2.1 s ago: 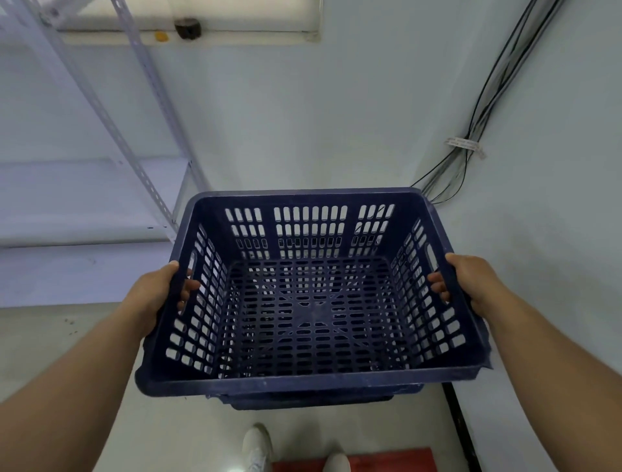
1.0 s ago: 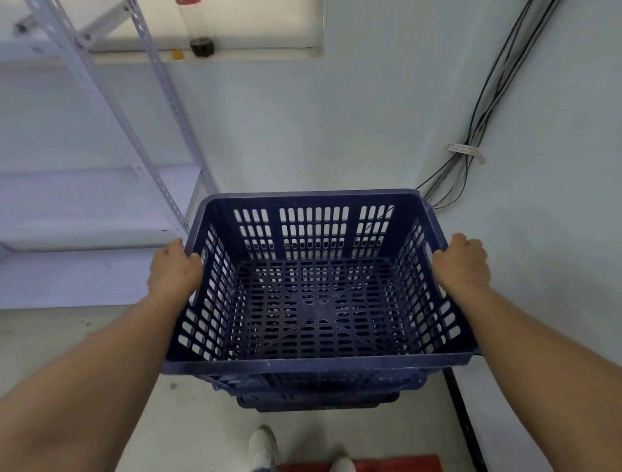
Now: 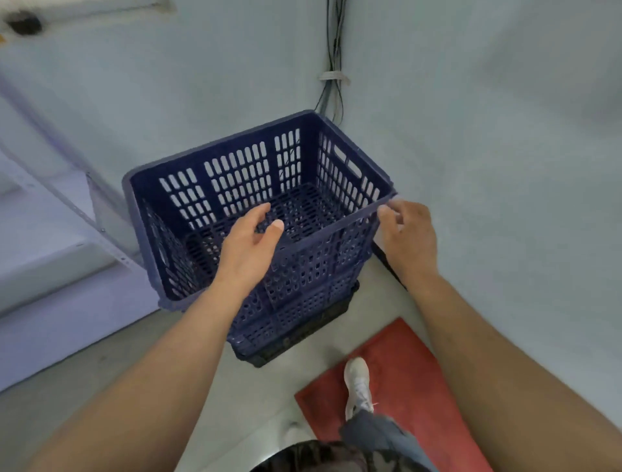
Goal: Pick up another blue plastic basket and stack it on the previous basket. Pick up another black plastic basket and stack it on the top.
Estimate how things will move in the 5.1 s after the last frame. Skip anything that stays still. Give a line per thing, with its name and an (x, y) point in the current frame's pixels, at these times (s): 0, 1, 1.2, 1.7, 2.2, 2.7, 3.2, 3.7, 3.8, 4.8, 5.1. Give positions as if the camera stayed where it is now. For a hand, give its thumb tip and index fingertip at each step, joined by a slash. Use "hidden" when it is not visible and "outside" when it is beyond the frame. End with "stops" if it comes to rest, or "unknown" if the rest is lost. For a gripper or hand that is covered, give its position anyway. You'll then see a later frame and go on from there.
left hand: (278, 218)/(268, 197) outside outside unknown

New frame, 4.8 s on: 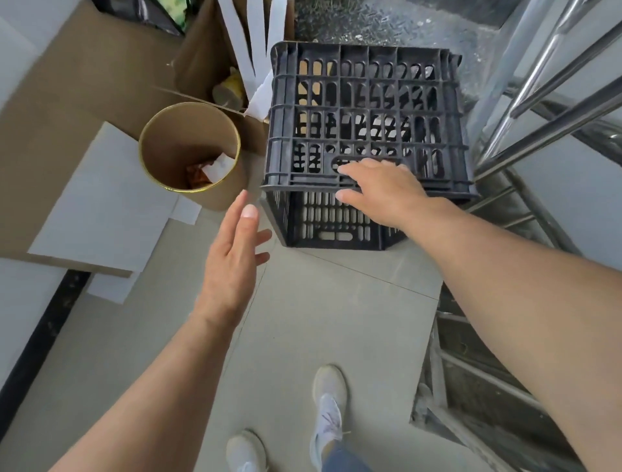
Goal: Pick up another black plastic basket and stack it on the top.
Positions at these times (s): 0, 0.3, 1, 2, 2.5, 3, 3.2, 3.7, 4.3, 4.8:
black plastic basket: (364, 146) (363, 156) (286, 258) (185, 390) outside outside outside outside outside outside
left hand: (248, 201)/(242, 181) (200, 238)/(201, 215) outside outside outside outside outside outside outside outside
right hand: (336, 188)/(340, 165) (314, 200)/(326, 179) (149, 335)/(192, 314) outside outside outside outside outside outside outside

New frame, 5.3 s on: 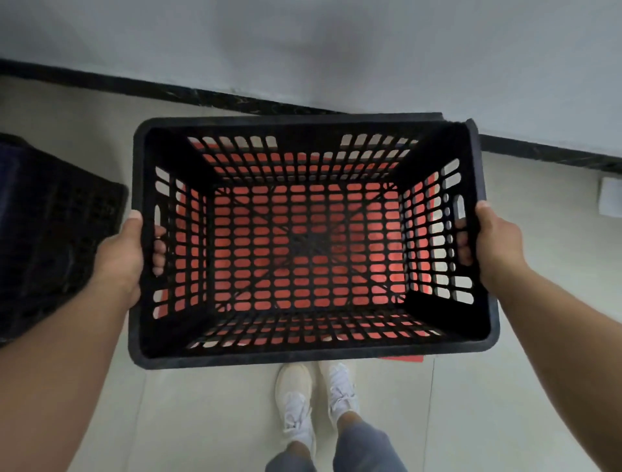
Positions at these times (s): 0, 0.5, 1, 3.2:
black plastic basket: (311, 241) (138, 248) hidden hidden
left hand: (132, 210)/(163, 230) outside unknown
right hand: (476, 205)/(457, 225) outside/(508, 82) unknown

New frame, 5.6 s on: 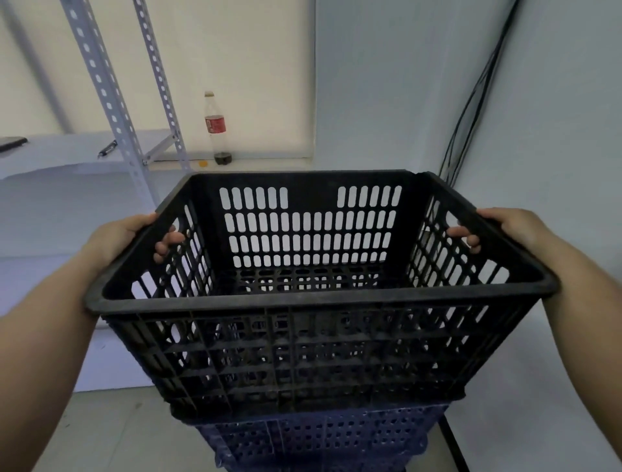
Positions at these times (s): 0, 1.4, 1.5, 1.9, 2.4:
left hand: (154, 214)/(169, 228) (184, 231)/(166, 197) (185, 233)/(167, 196) (247, 222)/(234, 190) (314, 305)/(314, 312)
right hand: (478, 211)/(458, 222) (456, 232)/(457, 199) (453, 236)/(452, 198) (399, 245)/(396, 214) (335, 305)/(350, 321)

